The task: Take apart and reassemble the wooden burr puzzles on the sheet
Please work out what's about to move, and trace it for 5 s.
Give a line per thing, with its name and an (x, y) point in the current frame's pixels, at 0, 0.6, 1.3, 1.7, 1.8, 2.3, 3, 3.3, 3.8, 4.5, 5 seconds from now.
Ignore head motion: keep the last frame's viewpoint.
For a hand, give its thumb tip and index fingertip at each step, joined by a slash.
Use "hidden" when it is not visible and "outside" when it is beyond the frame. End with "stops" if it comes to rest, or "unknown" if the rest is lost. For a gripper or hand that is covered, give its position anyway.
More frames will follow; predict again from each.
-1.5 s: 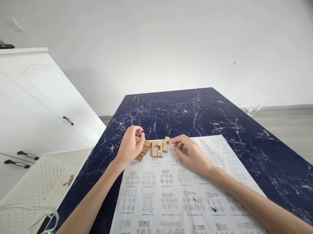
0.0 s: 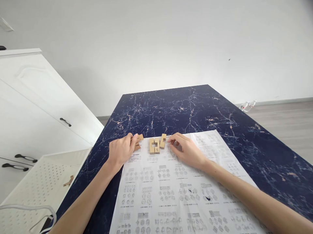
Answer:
flat wooden slat with open side notch: (138, 138) (138, 133) (189, 154) (186, 142) (186, 141) (177, 136) (184, 134) (183, 136) (183, 137) (177, 131) (171, 134)
flat wooden slat with narrow slot: (136, 143) (132, 135) (176, 148) (175, 148) (173, 147) (163, 144) (176, 149) (173, 151) (175, 153) (165, 138) (157, 136)
flat wooden slat with T-shaped slot: (136, 148) (135, 145) (173, 157) (177, 152) (176, 150) (173, 151) (181, 168) stops
left hand: (137, 136)/(132, 143) (126, 130)/(124, 146) (170, 141)/(170, 156) (171, 152)/(174, 149) (169, 151)/(172, 147) (165, 146)/(171, 140) (175, 158)/(183, 154) (169, 152)/(169, 149) (172, 154)/(170, 155) (167, 142)/(170, 144) (163, 141)/(163, 135)
right hand: (171, 145)/(168, 145) (169, 148)/(168, 149) (180, 138)/(187, 147) (184, 131)/(190, 141) (185, 129)/(191, 140) (183, 131)/(185, 136) (190, 126)/(194, 135) (188, 127)/(193, 136) (187, 127)/(191, 136) (185, 131)/(182, 136) (181, 131)/(178, 137)

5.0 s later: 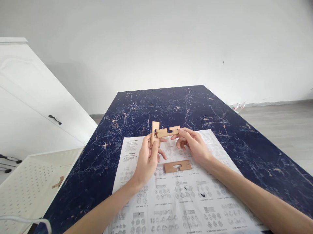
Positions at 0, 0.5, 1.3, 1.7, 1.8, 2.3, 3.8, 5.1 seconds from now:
flat wooden slat with open side notch: (168, 132) (167, 137) (168, 138) (166, 138) (165, 138) (167, 138) (174, 141) (167, 139)
flat wooden slat with narrow slot: (155, 133) (155, 132) (159, 133) (167, 138) (168, 139) (165, 139) (156, 133) (167, 139)
flat wooden slat with T-shaped slot: (178, 166) (178, 166) (178, 166) (178, 166) (178, 166) (178, 166) hidden (165, 147)
left hand: (159, 140)/(160, 134) (157, 142)/(155, 132) (158, 144)/(157, 130) (164, 150)/(166, 135) (165, 150)/(167, 136) (161, 149)/(158, 130) (146, 130)/(157, 130) (169, 149)/(164, 138)
right hand: (178, 130)/(174, 135) (172, 138)/(179, 149) (171, 140)/(181, 152) (170, 141)/(178, 153) (170, 142)/(178, 153) (167, 144)/(177, 154) (177, 133)/(177, 138) (172, 143)/(170, 145)

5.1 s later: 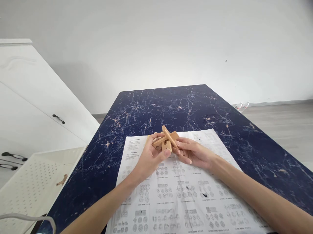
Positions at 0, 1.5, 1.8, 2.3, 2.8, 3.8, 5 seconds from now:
flat wooden slat with open side notch: (169, 138) (170, 140) (170, 142) (170, 144) (171, 145) (192, 121) (207, 133)
flat wooden slat with narrow slot: (169, 138) (167, 139) (166, 142) (165, 144) (164, 145) (191, 121) (207, 133)
flat wooden slat with T-shaped slot: (167, 146) (168, 150) (170, 152) (169, 154) (169, 154) (192, 123) (207, 133)
pale notched wooden block: (148, 141) (148, 141) (148, 141) (148, 141) (148, 141) (152, 141) (160, 144)
pale notched wooden block: hidden hidden hidden hidden hidden (156, 141) (163, 142)
pale notched wooden block: hidden hidden hidden hidden hidden (161, 138) (167, 141)
left hand: (171, 148)/(166, 137) (163, 142)/(167, 135) (163, 143)/(168, 134) (180, 173)/(169, 132) (178, 172)/(171, 151) (164, 141)/(159, 131) (167, 154)/(167, 137)
right hand: (174, 142)/(172, 144) (176, 142)/(175, 148) (175, 145)/(174, 151) (172, 147)/(170, 151) (175, 150)/(181, 160) (188, 126)/(189, 129) (171, 147)/(169, 136)

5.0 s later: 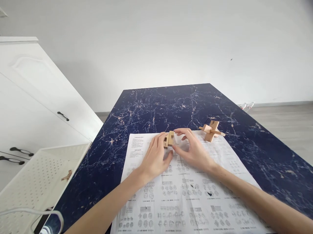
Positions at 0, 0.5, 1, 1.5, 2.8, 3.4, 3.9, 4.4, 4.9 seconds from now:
pale notched wooden block: (165, 141) (161, 143) (158, 142) (158, 137) (170, 135) (173, 136) (174, 137) (168, 133) (162, 129)
pale notched wooden block: (167, 140) (167, 142) (167, 142) (161, 135) stops
pale notched wooden block: (171, 138) (176, 140) (188, 136) (184, 132) (180, 128) (180, 130) (178, 138) (177, 164) (172, 141)
left hand: (171, 151)/(171, 134) (167, 147)/(161, 133) (166, 150)/(161, 139) (156, 134)/(156, 135) (166, 136)/(167, 132) (174, 140)/(180, 144) (171, 139)/(173, 137) (174, 147)/(173, 147) (160, 129)/(165, 132)
right hand: (175, 144)/(174, 134) (174, 146)/(174, 134) (191, 124)/(182, 139) (185, 128)/(179, 134) (183, 130)/(179, 137) (184, 129)/(180, 139) (180, 136)/(176, 145) (171, 150)/(173, 160) (175, 140)/(170, 138)

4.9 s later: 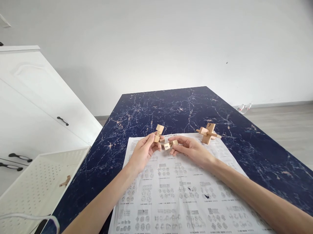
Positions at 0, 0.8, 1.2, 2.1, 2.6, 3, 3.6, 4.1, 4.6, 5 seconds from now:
pale notched wooden block: (158, 133) (166, 142) (168, 145) (145, 132) (155, 135) (154, 134) (163, 137) (163, 140) (166, 142) (166, 143)
pale notched wooden block: (157, 140) (157, 140) (157, 140) (157, 140) (157, 140) (167, 147) (169, 141) stops
pale notched wooden block: (169, 145) (171, 143) (170, 143) (146, 132) (156, 134) (154, 133) (163, 137) (163, 140) (166, 141) (165, 142)
left hand: (157, 133)/(163, 136) (175, 152)/(169, 134) (176, 156)/(172, 138) (154, 134)/(146, 129) (163, 140)/(155, 131) (162, 139)/(153, 129) (168, 146)/(161, 132) (168, 149)/(165, 131) (167, 151)/(168, 133) (169, 151)/(168, 136)
right hand: (172, 144)/(168, 142) (171, 145)/(175, 147) (173, 143)/(177, 148) (172, 148)/(169, 143) (171, 150)/(167, 147) (171, 148)/(174, 150) (175, 136)/(174, 144) (172, 141)/(172, 150) stops

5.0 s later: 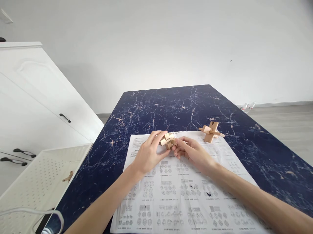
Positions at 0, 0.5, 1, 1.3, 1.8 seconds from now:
left hand: (170, 149)/(170, 133) (171, 151)/(169, 136) (174, 152)/(170, 137) (175, 151)/(167, 137) (174, 152)/(170, 140)

